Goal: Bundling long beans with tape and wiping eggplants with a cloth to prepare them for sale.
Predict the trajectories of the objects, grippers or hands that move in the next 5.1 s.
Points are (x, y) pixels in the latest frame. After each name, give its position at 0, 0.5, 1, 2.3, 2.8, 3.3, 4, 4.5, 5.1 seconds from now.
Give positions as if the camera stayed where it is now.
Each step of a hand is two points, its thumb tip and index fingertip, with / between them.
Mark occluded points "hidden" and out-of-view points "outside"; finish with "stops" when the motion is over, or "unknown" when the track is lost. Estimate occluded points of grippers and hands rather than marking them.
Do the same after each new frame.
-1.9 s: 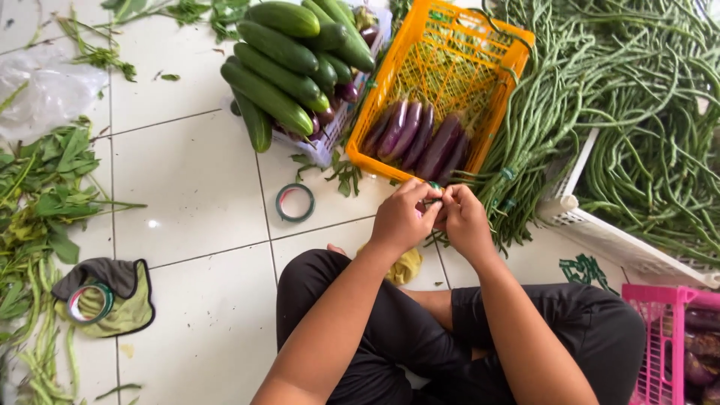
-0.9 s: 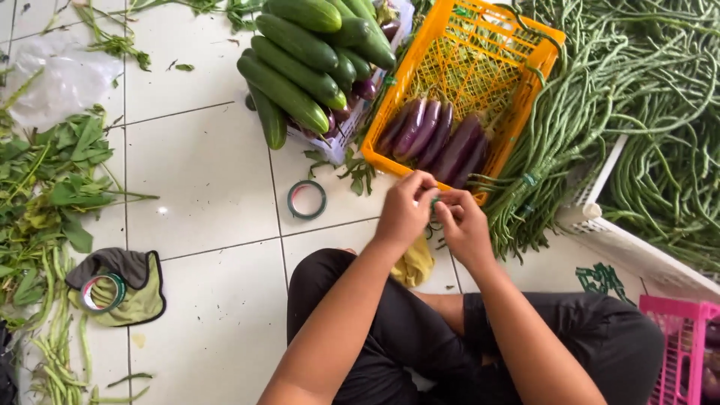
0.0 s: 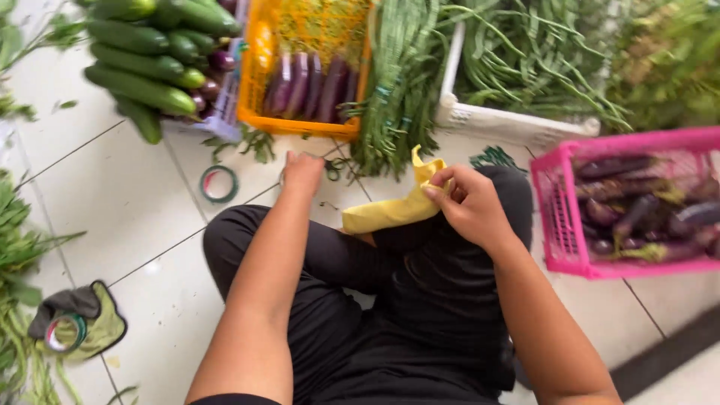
yellow cloth: (399, 206) (513, 210) (549, 223) (628, 163) (561, 148) (359, 133) (318, 104) (309, 103) (288, 135)
long purple eggplant: hidden hidden hidden (670, 156) (551, 115) (332, 89) (301, 81) (324, 85) (302, 87)
left hand: (311, 169)/(319, 166) (350, 191)/(355, 187) (505, 238)/(531, 209) (570, 181)/(562, 162) (530, 149)/(552, 128) (365, 109)/(331, 70) (290, 85)/(304, 72) (315, 83)/(329, 76) (285, 83)/(302, 72)
right hand: (430, 189)/(433, 182) (562, 208)/(559, 211) (533, 201)/(541, 200) (657, 153)/(656, 143) (533, 176)/(544, 146) (357, 146)/(357, 113) (344, 129)/(338, 109) (346, 125)/(338, 80) (326, 138)/(324, 102)

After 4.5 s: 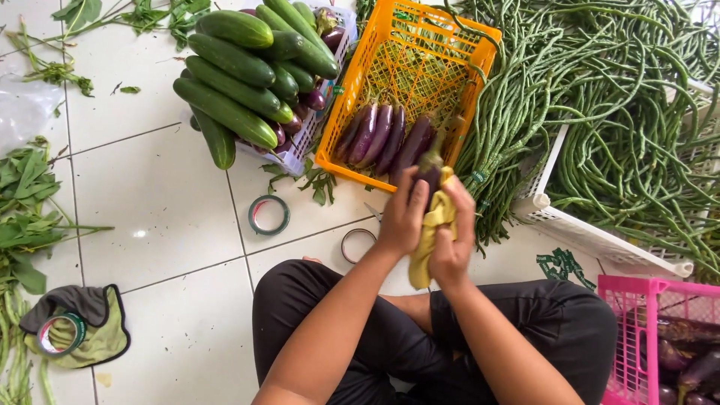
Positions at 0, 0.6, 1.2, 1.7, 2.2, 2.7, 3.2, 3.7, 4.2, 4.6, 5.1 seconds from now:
yellow cloth: (433, 231) (399, 250) (428, 244) (427, 239) (420, 256) (431, 280) (450, 285) (464, 300) (530, 305) (404, 226) (397, 210)
long purple eggplant: (428, 182) (401, 176) (405, 178) (423, 192) (397, 202) (418, 230) (398, 241) (403, 237) (414, 235) (409, 205) (402, 168)
left hand: (423, 184)/(432, 171) (389, 173)/(402, 156) (429, 187)/(410, 169) (433, 191)/(425, 179) (413, 197)/(397, 180) (427, 233)/(421, 214) (411, 229)/(401, 221) (419, 239)/(406, 222) (417, 216)/(420, 210) (391, 171)/(411, 169) (379, 175)/(396, 157)
right hand: (438, 226)/(447, 184) (413, 234)/(419, 195) (444, 204)/(441, 202) (442, 214)/(444, 185) (427, 230)/(428, 198) (455, 245)/(442, 235) (479, 264)/(465, 247) (487, 287)/(491, 301) (549, 292)/(539, 302) (406, 225)/(417, 182) (402, 209)/(426, 168)

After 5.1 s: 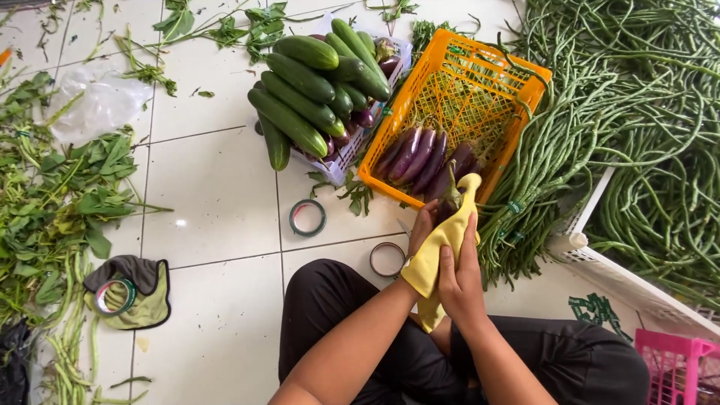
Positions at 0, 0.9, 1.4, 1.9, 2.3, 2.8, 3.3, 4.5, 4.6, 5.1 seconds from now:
yellow cloth: (441, 250) (525, 245) (449, 221) (455, 233) (463, 288) (441, 327) (449, 302) (437, 290) (444, 285) (425, 302)
long purple eggplant: (449, 209) (434, 240) (438, 258) (451, 271) (451, 302) (467, 344) (466, 316) (447, 296) (447, 296) (437, 340)
left hand: (426, 213)/(443, 197) (419, 211)/(433, 211) (438, 223)/(444, 213) (455, 242)/(456, 221) (452, 306)/(449, 279) outside outside outside outside (455, 322)/(426, 289)
right hand: (445, 249)/(475, 213) (540, 284)/(527, 258) (441, 249)/(447, 220) (467, 255)/(477, 231) (496, 278)/(465, 276) (523, 320)/(481, 318) (512, 299)/(473, 286) (472, 287)/(449, 292) (473, 284)/(449, 290) (446, 308)/(440, 301)

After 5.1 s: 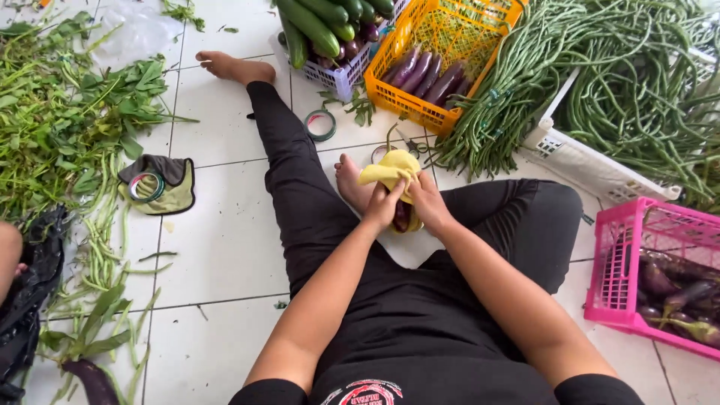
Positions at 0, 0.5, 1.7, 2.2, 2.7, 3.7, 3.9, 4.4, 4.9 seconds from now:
yellow cloth: (394, 174) (412, 179) (386, 198) (390, 183) (407, 178) (408, 216) (407, 211) (396, 185) (399, 190)
long purple eggplant: (402, 208) (379, 188) (367, 176) (380, 194) (392, 186) (376, 185) (361, 184) (388, 200) (385, 189)
left hand: (414, 176)/(395, 174) (379, 175)/(386, 167) (364, 173)/(377, 190) (381, 177)/(390, 171) (389, 176)/(395, 169) (386, 189)/(385, 182) (370, 178)/(351, 168) (385, 189)/(391, 179) (385, 190)/(383, 175)
right hand: (409, 176)/(406, 178) (423, 168)/(422, 169) (375, 209)/(379, 194) (386, 185)/(394, 155) (404, 179)/(397, 168) (396, 175)/(399, 197) (403, 174)/(407, 197) (394, 184)/(396, 163) (398, 183)/(389, 186)

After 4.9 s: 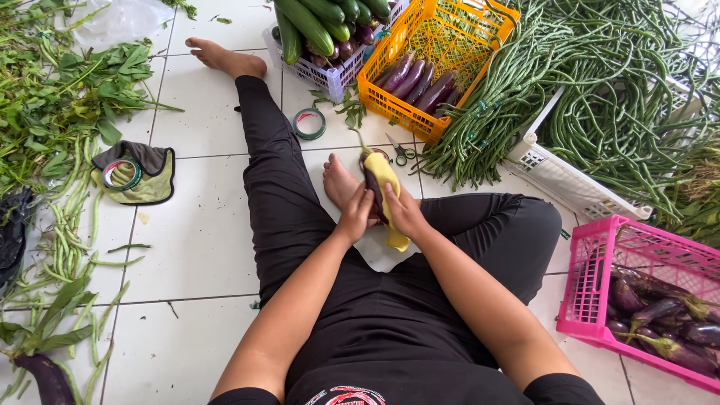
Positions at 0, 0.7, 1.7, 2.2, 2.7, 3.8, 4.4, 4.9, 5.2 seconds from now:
yellow cloth: (387, 191) (373, 189) (398, 202) (403, 208) (373, 182) (362, 200) (379, 208) (399, 203) (402, 216)
long purple eggplant: (374, 190) (357, 170) (377, 172) (373, 185) (380, 210) (345, 173) (347, 173) (369, 186) (378, 196)
left hand: (373, 191)/(372, 177) (367, 191)/(366, 177) (373, 187)/(368, 176) (370, 185)/(375, 176) (366, 187)/(375, 193) (342, 162)/(338, 160) (343, 171)/(329, 161) (367, 181)/(371, 183) (396, 204)/(387, 180)
right hand: (387, 184)/(378, 188) (375, 193)/(373, 168) (392, 176)/(390, 179) (399, 172)/(399, 187) (378, 192)/(376, 172) (360, 206)/(356, 172) (383, 185)/(377, 165) (403, 171)/(398, 178) (402, 175)/(395, 185)

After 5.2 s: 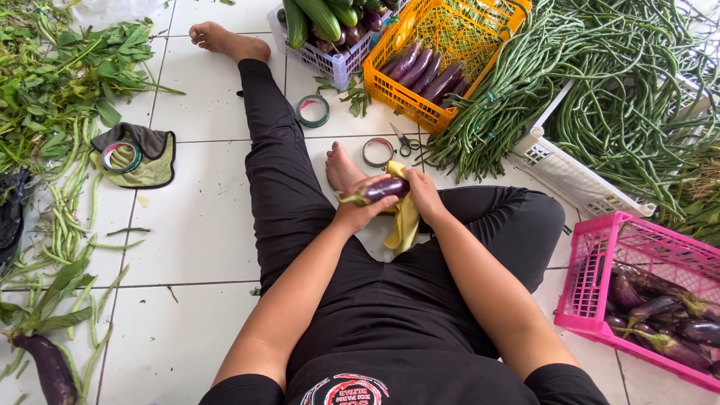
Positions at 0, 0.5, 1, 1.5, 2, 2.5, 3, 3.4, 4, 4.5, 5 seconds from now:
yellow cloth: (403, 211) (397, 210) (389, 219) (389, 210) (395, 208) (362, 175) (371, 184) (385, 194) (361, 195) (384, 180) (341, 178)
long purple eggplant: (380, 190) (378, 186) (376, 177) (366, 174) (362, 177) (350, 169) (340, 162) (367, 181) (361, 163) hidden hidden
left hand: (398, 199)/(389, 174) (391, 197)/(385, 171) (386, 185)/(375, 176) (374, 180)/(367, 172) (359, 168)/(353, 161) (369, 180)/(365, 170) (354, 176)/(348, 165) (366, 173)/(364, 163) (349, 157)/(343, 150) (380, 181)/(378, 174) (327, 164)/(318, 161)
right hand: (404, 171)/(397, 180) (401, 170)/(395, 172) (393, 173)/(382, 187) (378, 188)/(372, 165) (401, 169)/(395, 162) (370, 188)/(371, 161) (376, 185)/(374, 168) (391, 182)/(385, 191) (361, 207)/(367, 194) (383, 182)/(389, 180) (373, 208)/(367, 196)

